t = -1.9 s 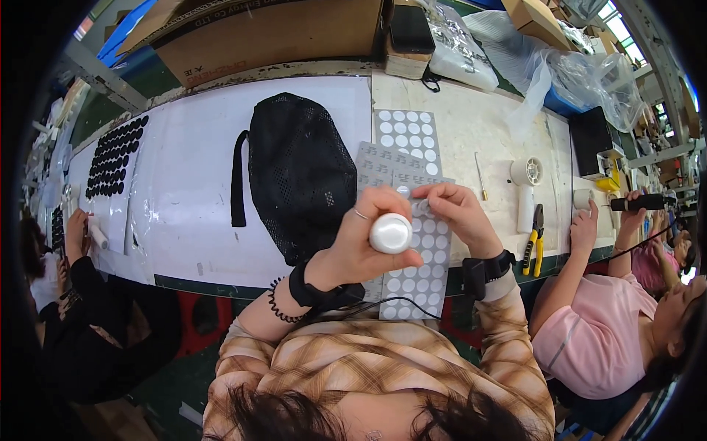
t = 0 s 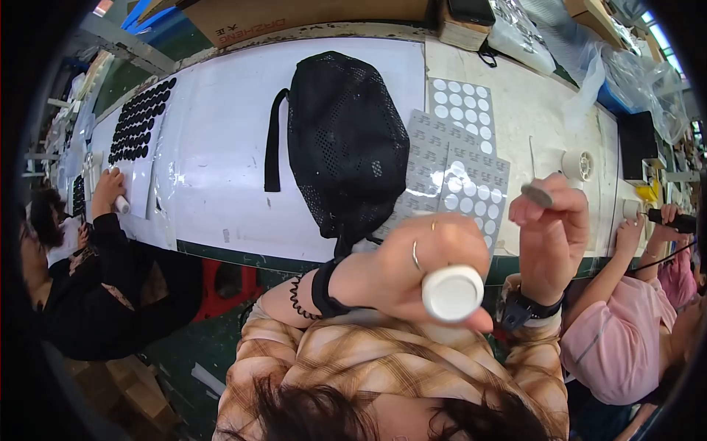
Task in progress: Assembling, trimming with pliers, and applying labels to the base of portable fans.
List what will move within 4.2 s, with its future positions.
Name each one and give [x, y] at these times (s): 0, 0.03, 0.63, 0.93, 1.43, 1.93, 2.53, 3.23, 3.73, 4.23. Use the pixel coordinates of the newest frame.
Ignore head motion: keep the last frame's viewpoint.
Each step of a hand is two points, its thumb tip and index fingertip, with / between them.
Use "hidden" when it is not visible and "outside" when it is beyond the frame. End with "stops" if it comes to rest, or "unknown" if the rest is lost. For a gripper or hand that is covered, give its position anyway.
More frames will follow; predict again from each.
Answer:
white portable fan: [452, 293] [454, 284] [457, 230] [458, 234] [458, 237] [447, 242] [451, 238] stops
round gray label sticker: [537, 195] [541, 205] [507, 215] [496, 228] [483, 229] [601, 180] [487, 245] [459, 236] stops
left hand: [479, 336]/[483, 274] [477, 328]/[480, 266] [481, 269]/[473, 216] [482, 267]/[475, 220] [482, 268]/[473, 221] [467, 291]/[463, 228] [469, 269]/[472, 228] [470, 269]/[471, 223] unknown
right hand: [548, 228]/[554, 175] [547, 231]/[556, 180] [464, 264]/[511, 221] [456, 267]/[488, 237] [457, 264]/[491, 233] [539, 234]/[598, 198] [505, 239]/[507, 234] [475, 233]/[480, 230] [473, 231]/[478, 229] [470, 226]/[478, 224]

